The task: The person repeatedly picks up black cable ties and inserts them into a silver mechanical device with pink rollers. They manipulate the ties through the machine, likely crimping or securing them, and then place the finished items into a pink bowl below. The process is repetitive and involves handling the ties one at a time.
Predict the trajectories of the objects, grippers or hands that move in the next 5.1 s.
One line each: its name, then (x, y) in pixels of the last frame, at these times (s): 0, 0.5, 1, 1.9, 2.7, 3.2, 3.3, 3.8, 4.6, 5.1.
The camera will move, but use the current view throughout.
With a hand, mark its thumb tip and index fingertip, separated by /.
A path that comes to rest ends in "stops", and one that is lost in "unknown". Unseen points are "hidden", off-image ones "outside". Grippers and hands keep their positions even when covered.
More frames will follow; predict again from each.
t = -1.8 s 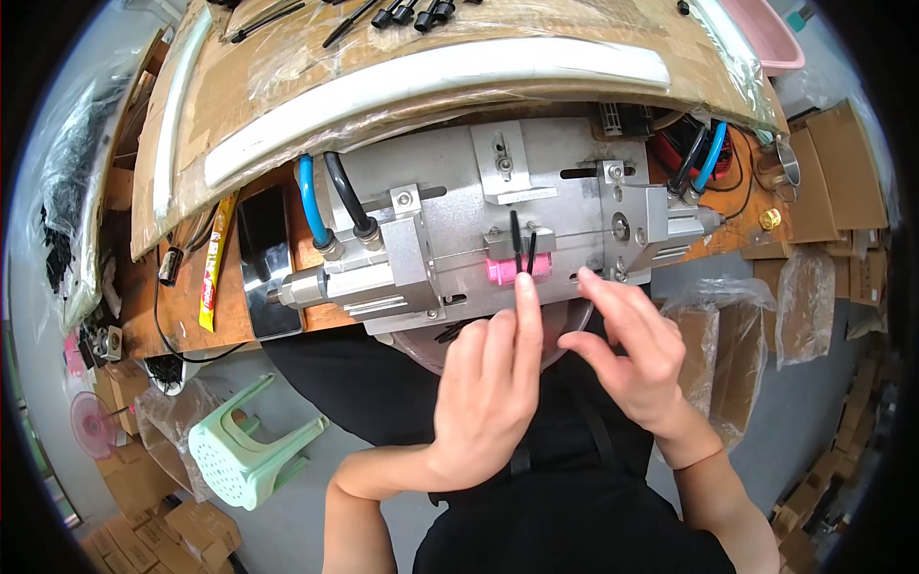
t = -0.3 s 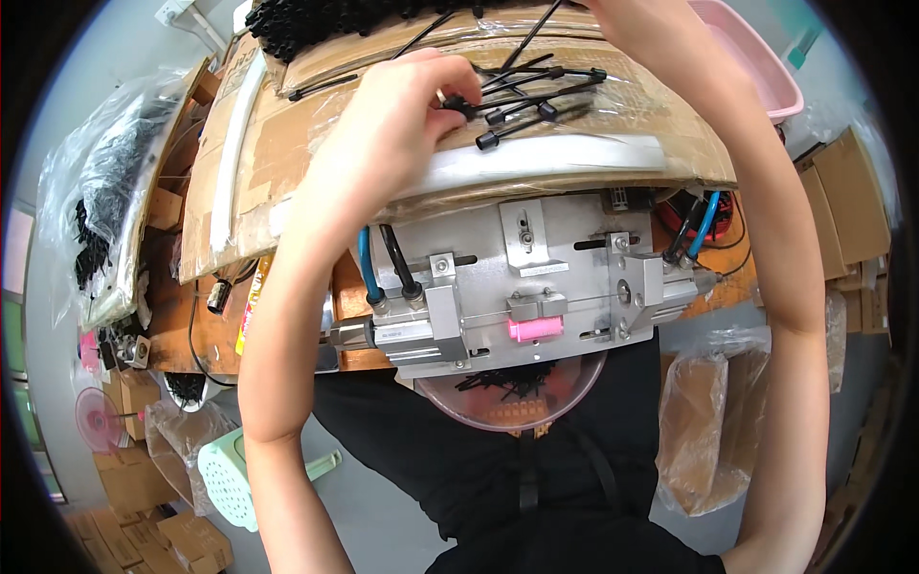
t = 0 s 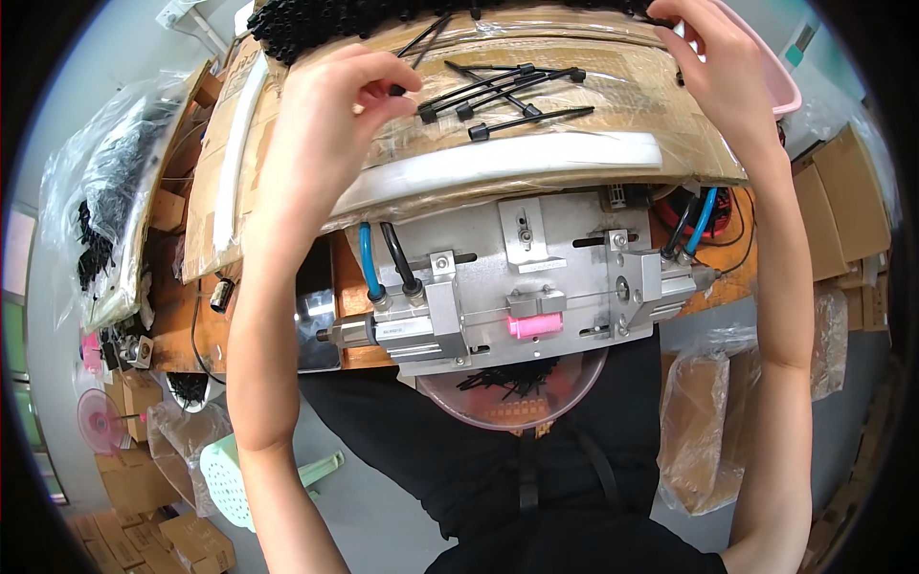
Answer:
black cable tie: (419, 57) (533, 306) (542, 318) hidden hidden hidden hidden hidden hidden hidden
black cable tie: (632, 14) (729, 97) (607, 315) hidden hidden hidden hidden hidden hidden hidden
black cable tie: (528, 122) (528, 122) (528, 122) (531, 117) (541, 305) hidden hidden hidden hidden hidden
black cable tie: hidden hidden hidden (534, 76) (735, 149) (542, 318) (542, 318) hidden hidden hidden
black cable tie: hidden hidden hidden hidden (513, 102) (513, 102) (513, 102) (500, 113) (542, 305) (511, 351)
black cable tie: hidden hidden hidden hidden (478, 108) (478, 108) (478, 108) (490, 69) (747, 143) (539, 319)
left hand: (404, 106)/(411, 82) (537, 380)/(539, 322) (533, 387)/(530, 321) (474, 145)/(494, 125) (528, 376)/(541, 314) (520, 401)/(520, 338) (505, 383)/(512, 314) (460, 148)/(487, 123) (535, 373)/(543, 316) (411, 120)/(414, 108)
right hand: (664, 33)/(661, 20) (797, 142)/(755, 109) (590, 371)/(601, 326) (579, 65)/(574, 50) (688, 242)/(701, 208) (542, 377)/(541, 319) (547, 380)/(542, 319) (540, 61)/(513, 47) (705, 241)/(714, 186) (541, 378)/(541, 322)

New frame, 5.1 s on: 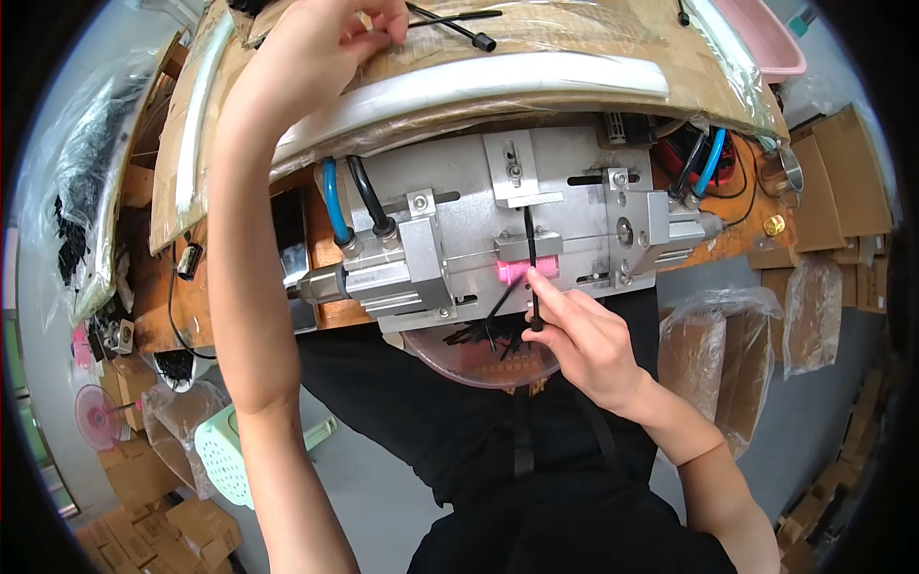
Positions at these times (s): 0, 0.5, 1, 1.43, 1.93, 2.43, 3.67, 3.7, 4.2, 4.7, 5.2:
black cable tie: (438, 20) (491, 138) (528, 247) hidden hidden hidden hidden hidden hidden hidden hidden
black cable tie: (451, 26) (443, 20) (675, 93) (534, 266) (522, 289) hidden hidden hidden hidden hidden hidden
black cable tie: outside outside outside outside outside (525, 245) hidden hidden hidden hidden hidden
black cable tie: (292, 28) (292, 28) (292, 28) (292, 28) (292, 28) (292, 28) (321, 33) (331, 33) outside stops
round translucent pink bowl: (500, 347) (500, 347) (500, 347) (500, 347) (500, 347) (500, 347) (497, 332) (499, 329) (507, 319) (502, 330) (506, 338)
left hand: (384, 51)/(389, 39) (469, 300)/(466, 203) (522, 324)/(530, 251) (522, 365)/(515, 288) (339, 18)/outside (509, 334)/(525, 259) (557, 389)/(554, 376) (552, 384)/(548, 372) (545, 370)/(540, 368) (538, 372)/(527, 368) (533, 375)/(532, 375)
right hand: (535, 331)/(535, 268) (467, 16)/outside (650, 179)/(649, 135) (555, 331)/(542, 268) (669, 39)/(666, 10) (690, 13)/(684, 23) (329, 22)/(327, 22) (342, 23)/(342, 22) (662, 4)/outside outside outside

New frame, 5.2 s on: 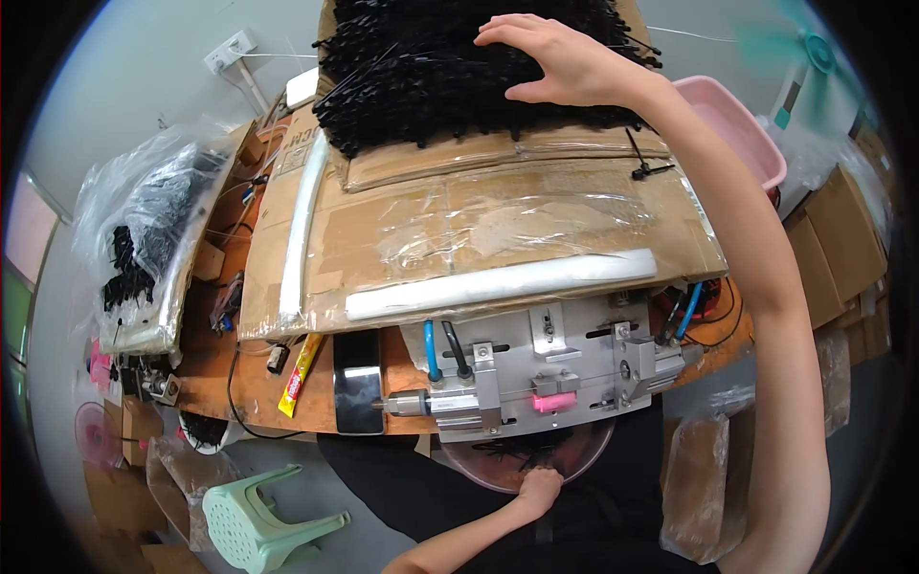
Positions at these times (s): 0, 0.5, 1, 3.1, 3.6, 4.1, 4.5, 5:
bunch of black cable ties: hidden hidden hidden hidden (552, 197) (530, 191) (527, 196) (520, 184)
left hand: (550, 483)/(549, 483) (553, 485)/(555, 482) (556, 486)/(557, 483) (387, 373)/(341, 338) (377, 368)/(338, 329) (295, 382)/(299, 364) (339, 293)/(349, 276) (459, 217)/(460, 207)
right hand: (519, 78)/(479, 37) (442, 62)/(379, 34) (432, 65)/(377, 67) (441, 39)/(438, 37) (541, 182)/(524, 184) (527, 179)/(509, 185) (591, 146)/(526, 160) (573, 197)/(544, 194)

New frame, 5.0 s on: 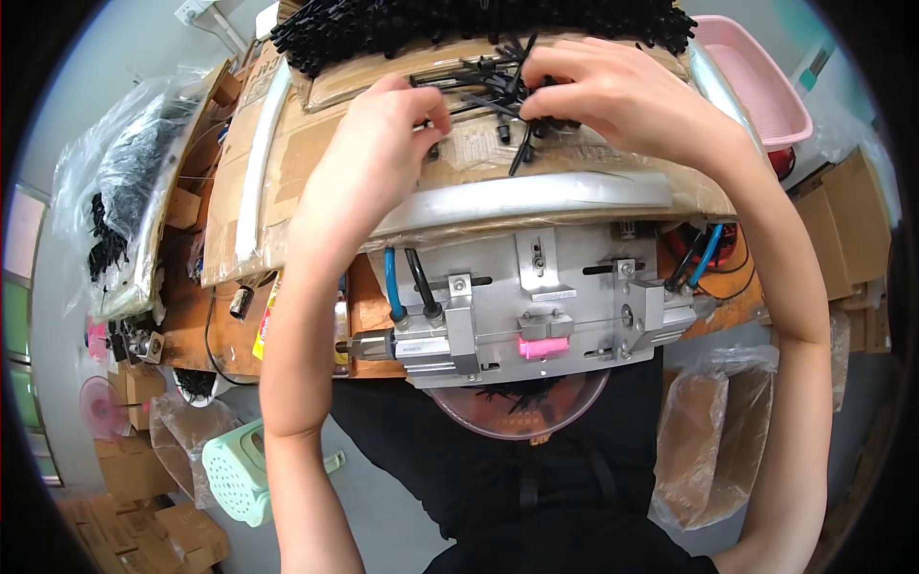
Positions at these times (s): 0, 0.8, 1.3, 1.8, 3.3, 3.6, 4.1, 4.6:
bunch of black cable ties: (505, 92) (500, 123) stops
black cable tie: (457, 112) (362, 35) (364, 137) (545, 326) (551, 364) hidden hidden hidden
black cable tie: hidden (504, 73) (619, 83) (783, 142) (565, 344) (549, 341) (548, 344) hidden
left hand: (432, 129)/(433, 119) (318, 44)/(337, 38) (384, 223)/(372, 158) (533, 392)/(550, 337) (522, 420)/(524, 361) (524, 424)/(530, 366) (486, 296)/(502, 226) (435, 106)/(445, 89)
right hand: (571, 108)/(535, 102) (515, 101)/(503, 97) outside (813, 155)/(783, 110) (558, 390)/(566, 347) (550, 390)/(549, 343) (598, 287)/(591, 252) (579, 112)/(567, 99)

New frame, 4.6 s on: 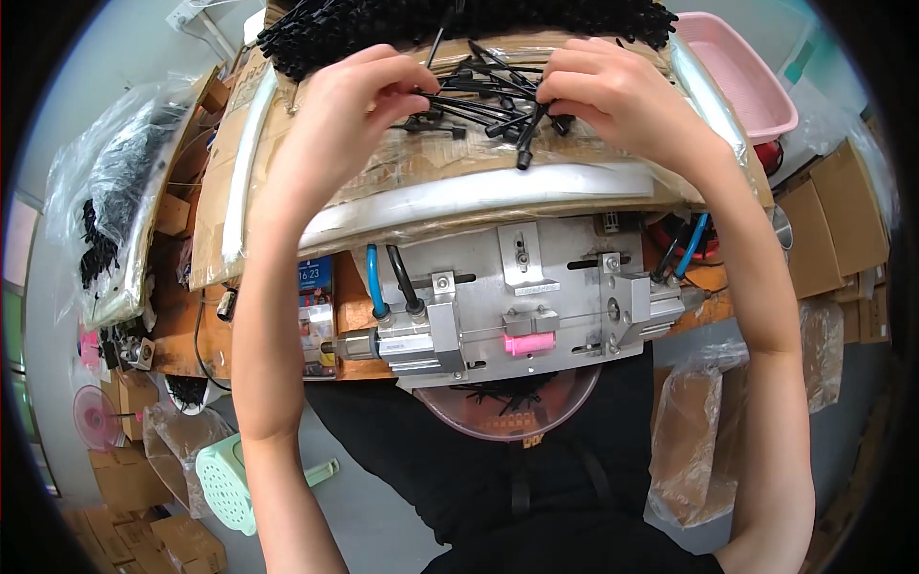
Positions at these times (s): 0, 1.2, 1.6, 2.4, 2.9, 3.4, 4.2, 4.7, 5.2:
black cable tie: (459, 106) (381, 165) (376, 162) (531, 320) (532, 347) hidden hidden hidden hidden
black cable tie: (534, 123) (534, 111) (487, 73) (786, 111) (541, 343) (535, 337) hidden hidden hidden
black cable tie: hidden hidden (454, 150) (454, 150) (470, 141) (492, 159) (541, 333) hidden hidden
black cable tie: hidden hidden hidden hidden hidden hidden (579, 331) (532, 338) hidden
black cable tie: hidden (404, 151) (404, 151) (404, 151) (404, 151) (404, 151) (404, 151) (429, 212) (527, 324)
left hand: (416, 104)/(425, 88) (378, 242)/(377, 218) (383, 237)/(382, 213) (527, 385)/(537, 329) (418, 162)/(425, 142) (438, 286)/(493, 213) (471, 245)/(465, 177) (437, 311)/(455, 293) (516, 393)/(530, 331)
right hand: (558, 106)/(546, 93) (579, 100)/(573, 87) (499, 106)/(491, 93) (783, 111)/(776, 98) (538, 396)/(544, 346) (567, 162)/(548, 131) (573, 389)/(583, 340) (552, 372)/(547, 312) (560, 50)/(545, 57)

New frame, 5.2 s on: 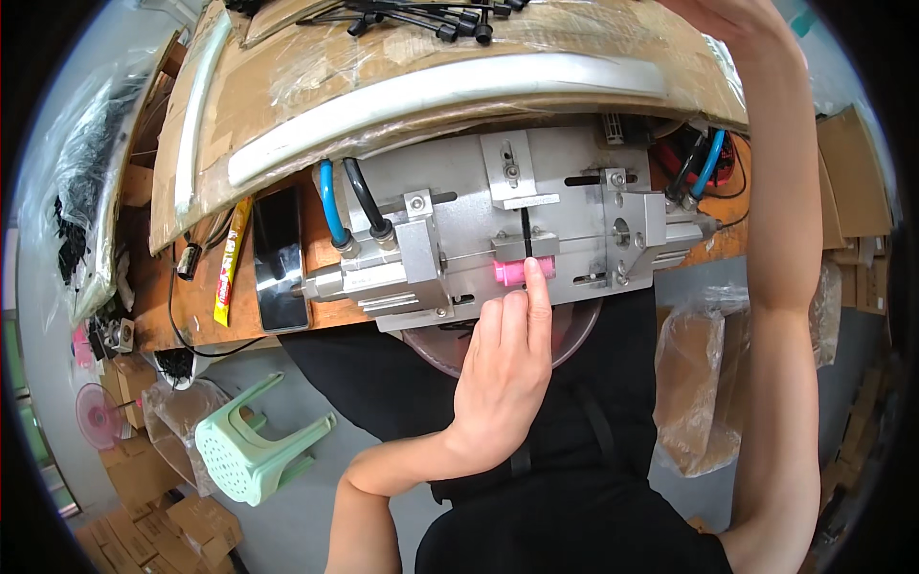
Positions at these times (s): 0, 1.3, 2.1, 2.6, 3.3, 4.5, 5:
black cable tie: hidden (779, 51) (536, 264) hidden hidden hidden hidden
black cable tie: hidden hidden hidden hidden (442, 22) (538, 276) hidden
black cable tie: hidden hidden hidden hidden outside (545, 270) (544, 302)
left hand: (515, 333)/(531, 259) (532, 330)/(537, 263) (507, 357)/(506, 283) outside (449, 78)/(450, 48) (516, 361)/(518, 281) (433, 4)/outside
right hand: outside (796, 72)/(762, 34) (536, 332)/(533, 265) (499, 39)/(500, 24) outside (542, 334)/(548, 276) (543, 44)/outside

